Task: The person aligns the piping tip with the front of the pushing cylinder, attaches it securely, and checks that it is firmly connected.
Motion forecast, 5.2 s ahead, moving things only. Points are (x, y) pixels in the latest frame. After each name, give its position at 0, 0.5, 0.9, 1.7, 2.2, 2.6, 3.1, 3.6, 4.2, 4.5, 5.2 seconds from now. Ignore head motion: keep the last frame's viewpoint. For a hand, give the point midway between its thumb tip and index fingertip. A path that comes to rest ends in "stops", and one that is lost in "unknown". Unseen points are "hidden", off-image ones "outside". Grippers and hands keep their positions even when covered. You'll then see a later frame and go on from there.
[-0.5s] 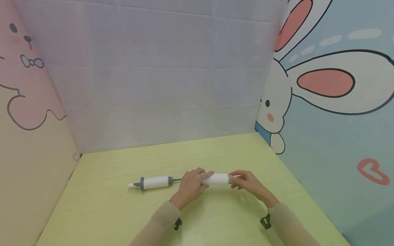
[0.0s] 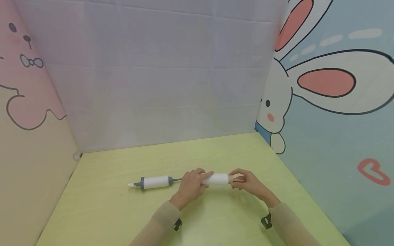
small piping tip: (233, 179) (233, 180) (232, 180) (230, 178) (230, 179) (230, 179) (230, 179) (231, 178) (231, 178) (231, 175) (231, 171)
right hand: (229, 180) (228, 180) (228, 178) (227, 179) (227, 176) (226, 179) (227, 179) (226, 178) (225, 177) (225, 174) (226, 170)

